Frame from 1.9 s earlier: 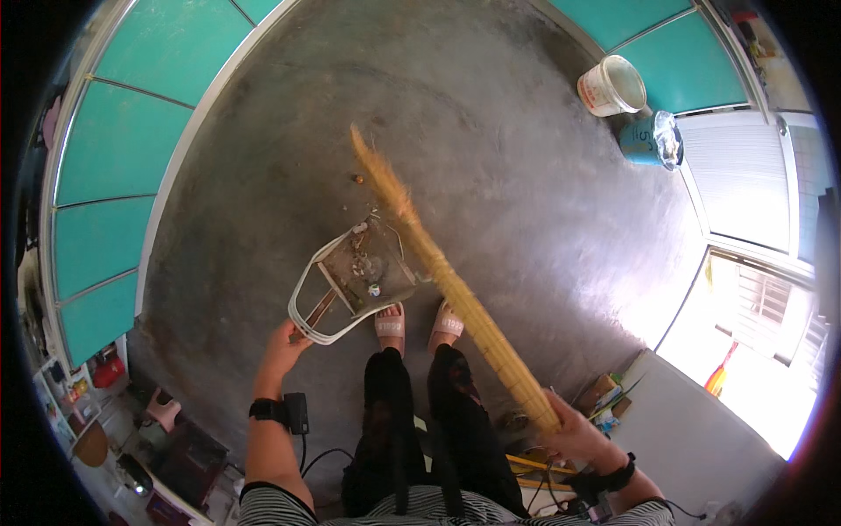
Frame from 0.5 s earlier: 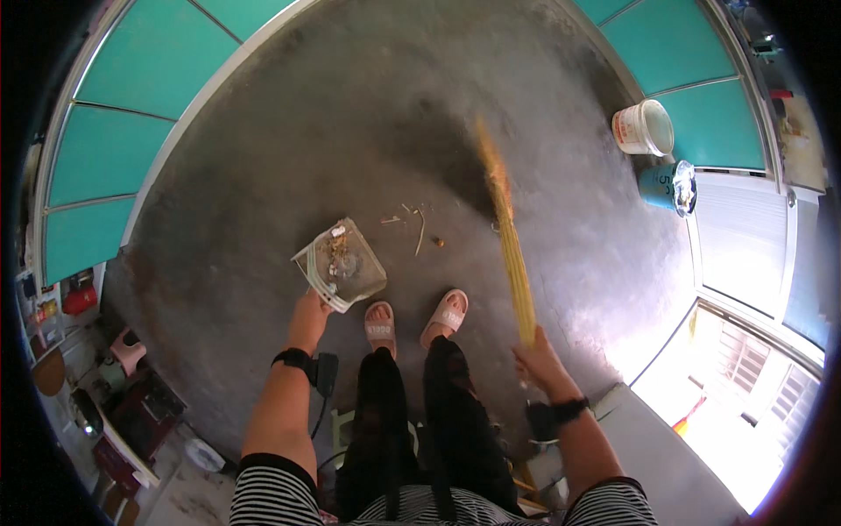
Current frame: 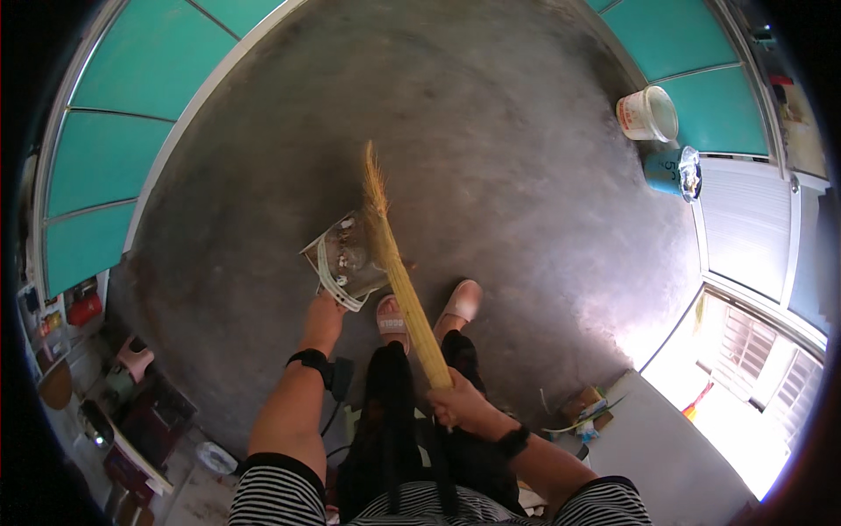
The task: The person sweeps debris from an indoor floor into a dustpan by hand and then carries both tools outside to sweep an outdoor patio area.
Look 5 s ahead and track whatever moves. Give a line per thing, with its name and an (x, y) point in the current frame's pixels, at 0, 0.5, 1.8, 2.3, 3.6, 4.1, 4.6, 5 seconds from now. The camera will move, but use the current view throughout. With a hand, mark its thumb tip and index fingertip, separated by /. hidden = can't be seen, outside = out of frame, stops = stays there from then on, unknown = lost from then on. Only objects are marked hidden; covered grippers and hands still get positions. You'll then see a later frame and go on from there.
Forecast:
straw hand broom: (392, 260) (409, 203) (346, 225) (449, 261) (347, 302) (325, 316) (273, 298) (231, 372)
long-handled metal dustpan: (347, 259) (332, 272) (314, 272) (311, 283) (293, 319) (299, 330) (304, 384) (291, 421)
left hand: (343, 303)/(335, 297) (332, 305)/(324, 302) (321, 345)/(313, 347) (300, 331)/(290, 321) (311, 353)/(303, 349) (307, 375)/(300, 368) (321, 432)/(320, 429) (326, 451)/(331, 452)
right hand: (429, 395)/(432, 374) (467, 329)/(477, 298) (443, 361)/(435, 337) (478, 422)/(487, 400) (396, 406)/(409, 378) (444, 433)/(439, 400) (381, 385)/(379, 354) (326, 433)/(323, 416)

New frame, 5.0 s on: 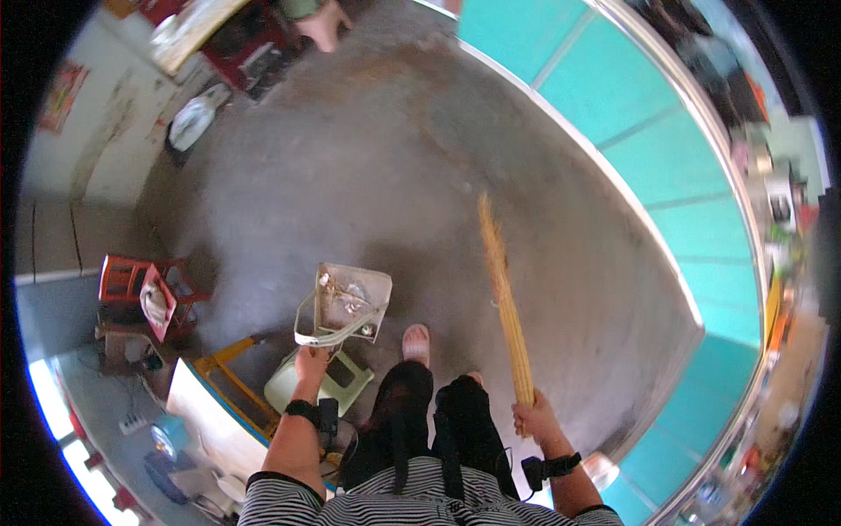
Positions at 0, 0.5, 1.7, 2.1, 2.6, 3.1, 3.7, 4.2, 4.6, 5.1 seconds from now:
straw hand broom: (505, 297) (347, 131) (311, 104) (303, 100) (244, 196) (361, 303) (346, 367) (417, 342) (447, 349) (378, 442)
long-handled metal dustpan: (351, 302) (292, 271) (279, 207) (284, 213) (353, 298) (380, 345) (425, 343) (464, 327) (471, 334) (502, 401)
left hand: (327, 349)/(321, 351) (282, 309)/(282, 315) (286, 232)/(280, 236) (313, 259)/(311, 267) (399, 320)/(393, 326) (411, 346)/(411, 349) (465, 329)/(465, 334) (477, 307)/(478, 317) (495, 310)/(496, 315) (535, 386)/(535, 382)
right hand: (514, 407)/(521, 398) (407, 202)/(413, 177) (370, 74)/(378, 68) (372, 81)/(369, 69) (299, 183)/(294, 175) (427, 258)/(399, 250) (366, 302)/(340, 312) (441, 291)/(414, 299) (435, 303)/(415, 308) (368, 400)/(355, 402)

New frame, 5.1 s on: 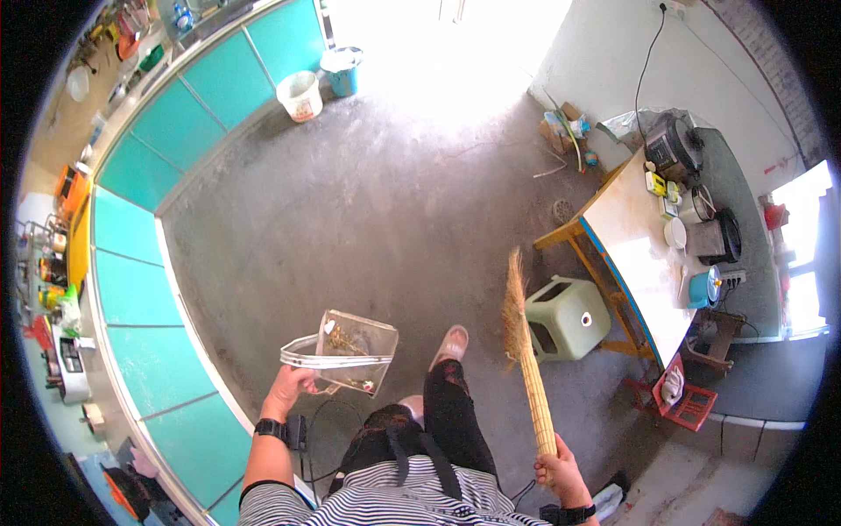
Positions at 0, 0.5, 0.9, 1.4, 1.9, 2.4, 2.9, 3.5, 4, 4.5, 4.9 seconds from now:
straw hand broom: (526, 352) (530, 267) (519, 188) (527, 144) (509, 117) (495, 48) (484, 52) (481, 43) (484, 46) (478, 40) (479, 39)
long-handled metal dustpan: (355, 352) (346, 228) (332, 123) (339, 33) (335, 2) (330, 23) (318, 31) (329, 27) (336, 28) (332, 26) (344, 0)
left hand: (312, 372)/(312, 375) (295, 224)/(291, 250) (303, 122)/(295, 136) (337, 32)/(333, 39) (367, 12)/(362, 15) (379, 34)/(372, 38) (381, 47)/(378, 48) (389, 46)/(385, 48) (389, 44)/(383, 46) (387, 42)/(380, 44) (383, 7)/(377, 10)
right hand: (539, 460)/(543, 439) (563, 364)/(560, 347) (567, 261)/(561, 251) (556, 182)/(557, 181) (543, 132)/(541, 139) (514, 44)/(519, 54) (505, 43)/(512, 53) (501, 36)/(504, 42) (504, 41)/(506, 48) (496, 35)/(500, 42) (495, 43)/(497, 45)

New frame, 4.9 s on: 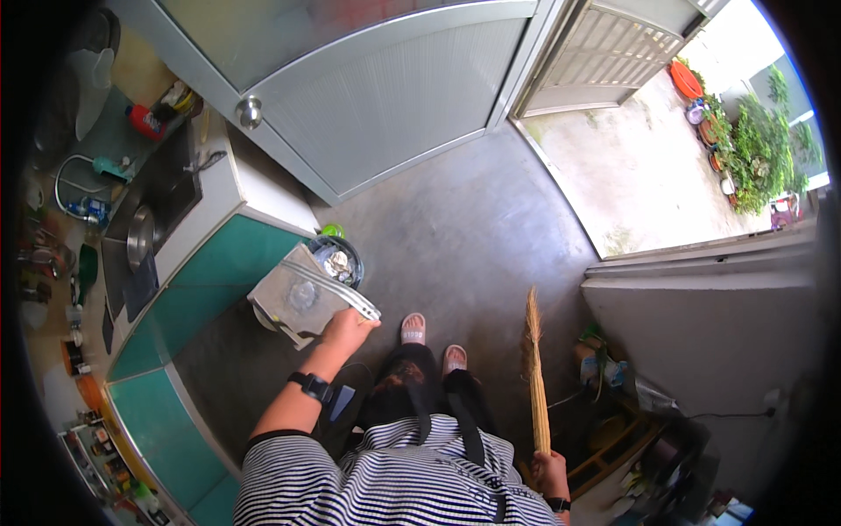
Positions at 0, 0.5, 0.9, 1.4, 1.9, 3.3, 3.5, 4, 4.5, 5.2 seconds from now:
straw hand broom: (536, 375) (546, 376) (580, 339) (616, 251) (570, 155) (563, 142) (559, 145) (599, 205) (631, 230) (593, 215)
long-handled metal dustpan: (300, 295) (415, 278) (478, 220) (515, 162) (484, 167) (511, 165) (502, 169) (522, 168) (538, 166) (538, 173)
left hand: (377, 324)/(368, 319) (355, 271)/(350, 278) (394, 170)/(400, 192) (464, 125)/(451, 141) (447, 151)/(442, 159) (485, 163)/(473, 158) (480, 158)/(468, 155) (495, 157)/(485, 156) (513, 158)/(504, 155) (522, 168)/(513, 165)
right hand: (537, 455)/(539, 453) (532, 444)/(534, 447) (558, 411)/(558, 414) (612, 310)/(613, 319) (582, 199)/(580, 202) (565, 177)/(563, 177) (561, 172)/(554, 175) (603, 243)/(602, 250) (616, 239)/(613, 243) (569, 225)/(580, 237)

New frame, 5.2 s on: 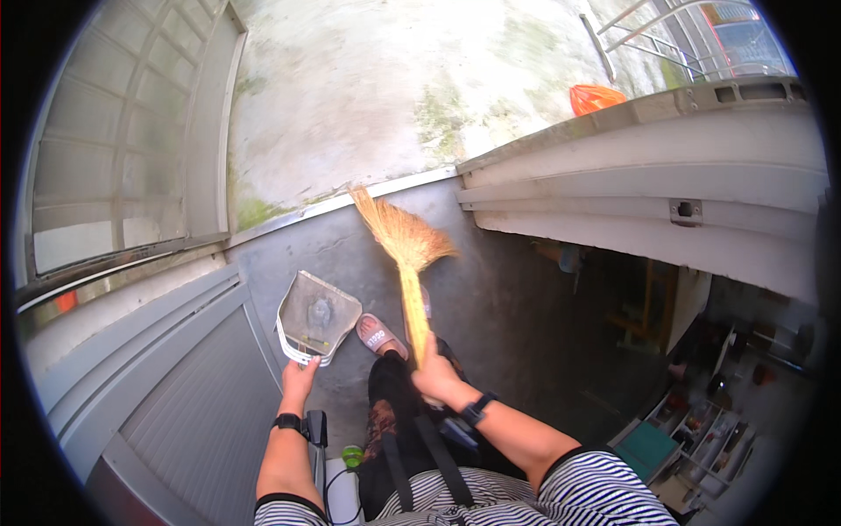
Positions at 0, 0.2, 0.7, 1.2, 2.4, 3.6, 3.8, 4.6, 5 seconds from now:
straw hand broom: (409, 272) (431, 274) (400, 295) (390, 258) (320, 388) (524, 228) (535, 233) (486, 221) (476, 178)
long-handled metal dustpan: (319, 313) (317, 302) (320, 292) (304, 309) (311, 381) (231, 291) (215, 281) (240, 189) (266, 133)
left hand: (318, 360)/(308, 357) (318, 341)/(309, 339) (326, 327)/(315, 324) (321, 347)/(308, 341) (334, 409)/(328, 411) (143, 409)/(168, 432) (117, 421)/(150, 448) (173, 215)/(184, 235) (193, 151)/(204, 167)
right hand: (421, 372)/(438, 333) (473, 382)/(479, 339) (446, 388)/(444, 346) (445, 357)/(451, 308) (395, 426)/(387, 389) (587, 331)/(578, 334) (592, 337)/(584, 342) (487, 261)/(481, 261) (494, 193)/(487, 194)

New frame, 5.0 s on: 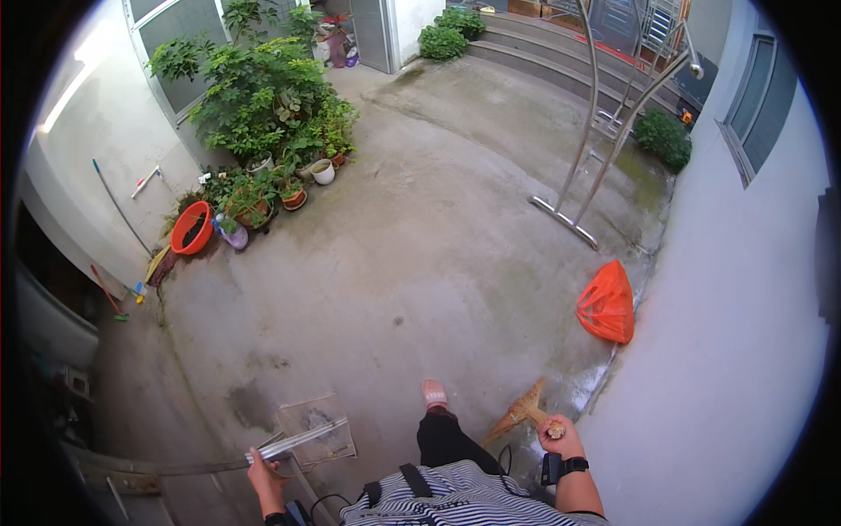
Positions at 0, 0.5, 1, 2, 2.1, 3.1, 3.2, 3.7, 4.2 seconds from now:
straw hand broom: (531, 412) (488, 338) (403, 183) (368, 111) (368, 114) (351, 140) (352, 148) (333, 152) (364, 141)
long-handled metal dustpan: (315, 430) (304, 328) (284, 254) (335, 188) (338, 187) (327, 191) (326, 193) (326, 200) (325, 194)
left hand: (248, 448)/(264, 460) (238, 348)/(252, 365) (240, 258)/(248, 272) (310, 181)/(310, 191) (311, 180)/(312, 191) (324, 193)/(324, 201) (323, 195)/(323, 204) (327, 200)/(325, 213) (326, 193)/(324, 205)
right hand: (553, 417)/(547, 420) (496, 325)/(501, 322) (389, 192)/(390, 192) (372, 122)/(376, 124) (372, 125)/(376, 126) (368, 142)/(372, 143) (373, 145)/(375, 146) (360, 144)/(361, 147) (393, 122)/(392, 122)

